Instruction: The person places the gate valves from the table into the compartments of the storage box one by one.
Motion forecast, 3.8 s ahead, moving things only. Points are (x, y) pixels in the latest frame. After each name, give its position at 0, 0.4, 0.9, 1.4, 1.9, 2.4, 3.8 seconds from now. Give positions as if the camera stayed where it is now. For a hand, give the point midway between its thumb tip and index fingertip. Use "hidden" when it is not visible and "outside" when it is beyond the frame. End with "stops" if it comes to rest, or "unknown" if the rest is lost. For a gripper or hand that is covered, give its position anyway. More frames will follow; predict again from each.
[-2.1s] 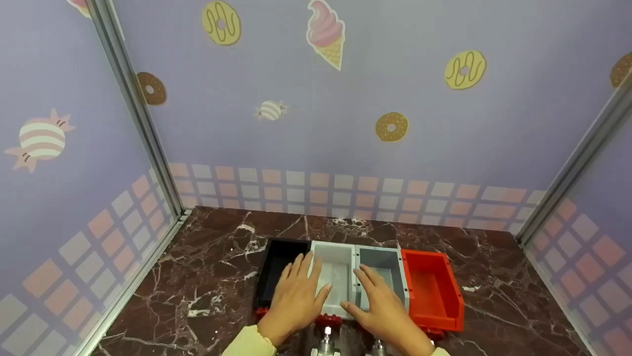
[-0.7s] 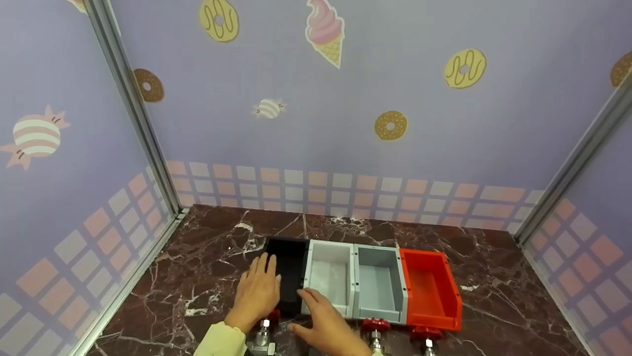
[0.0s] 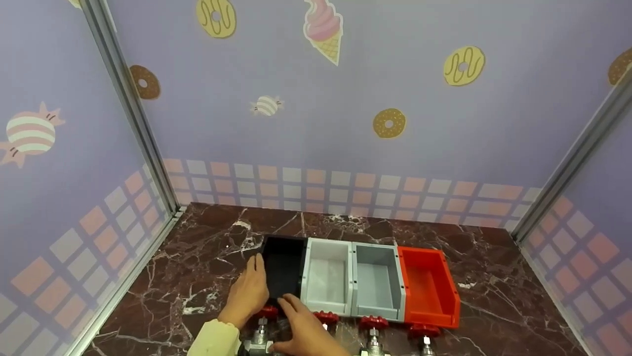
right hand: (269, 316) (265, 319) (260, 323) (258, 324) (262, 314) (265, 318) (268, 316)

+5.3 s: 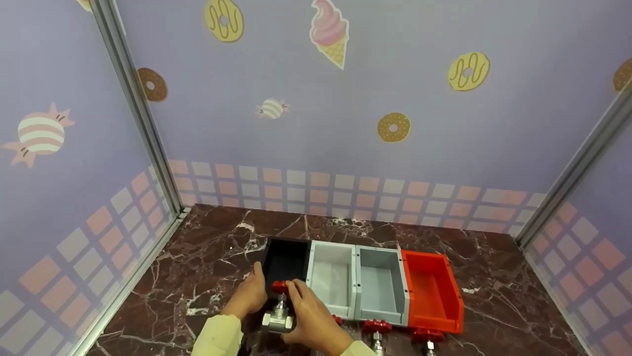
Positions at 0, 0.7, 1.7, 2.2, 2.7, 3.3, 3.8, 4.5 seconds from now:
silver gate valve with red handwheel: (279, 309) (281, 296) (283, 284) (283, 280) (282, 278) stops
right hand: (281, 303) (284, 290) (286, 279) (287, 274) (287, 271) (285, 268) stops

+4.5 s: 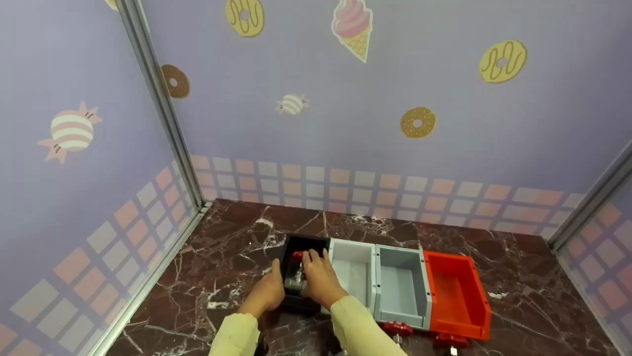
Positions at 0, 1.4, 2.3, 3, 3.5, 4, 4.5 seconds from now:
left hand: (276, 268) (275, 267) (286, 256) (310, 271) (321, 277) stops
right hand: (300, 267) (299, 268) (308, 264) (327, 272) (331, 292) (332, 315) (337, 328)

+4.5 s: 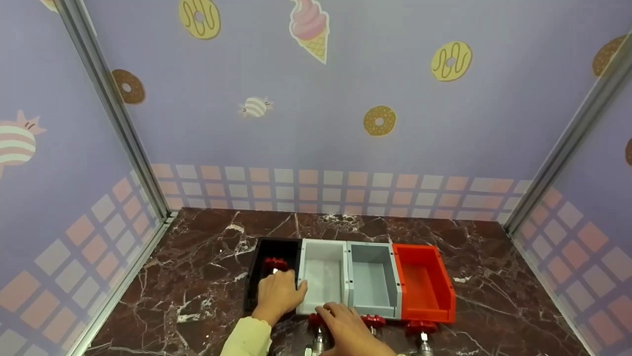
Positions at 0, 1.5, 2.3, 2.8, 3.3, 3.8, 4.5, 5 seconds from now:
silver gate valve with red handwheel: (318, 338) (318, 339) (318, 340) (319, 338) (321, 330) (322, 318) (323, 306) (323, 302)
right hand: (312, 327) (318, 323) (317, 329) (321, 330) (318, 325) (324, 313) (325, 300) (325, 295)

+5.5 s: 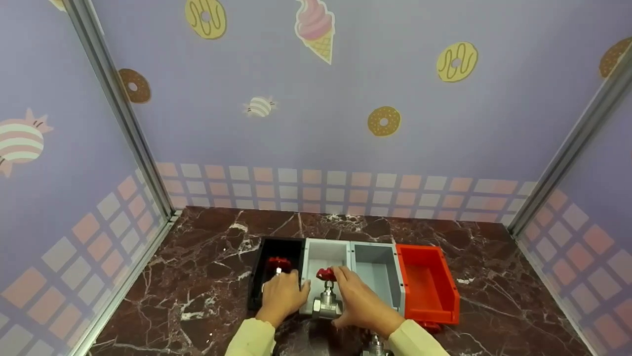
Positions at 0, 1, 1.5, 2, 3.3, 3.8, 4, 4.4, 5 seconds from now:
silver gate valve with red handwheel: (327, 296) (327, 285) (328, 281) (326, 278) (324, 275) (323, 276) stops
right hand: (329, 290) (329, 279) (330, 276) (329, 274) (327, 270) stops

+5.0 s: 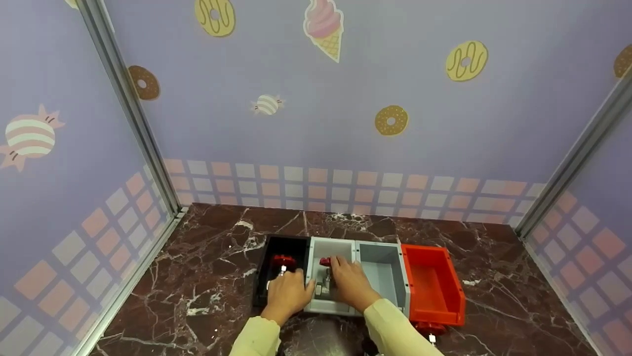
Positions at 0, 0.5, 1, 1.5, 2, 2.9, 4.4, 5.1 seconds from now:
left hand: (304, 275) (304, 276) (304, 276) (304, 277) (306, 276) (324, 274) (353, 285) (354, 288)
right hand: (329, 269) (329, 269) (328, 272) (324, 274) (327, 269) (353, 282) (381, 332) (374, 331)

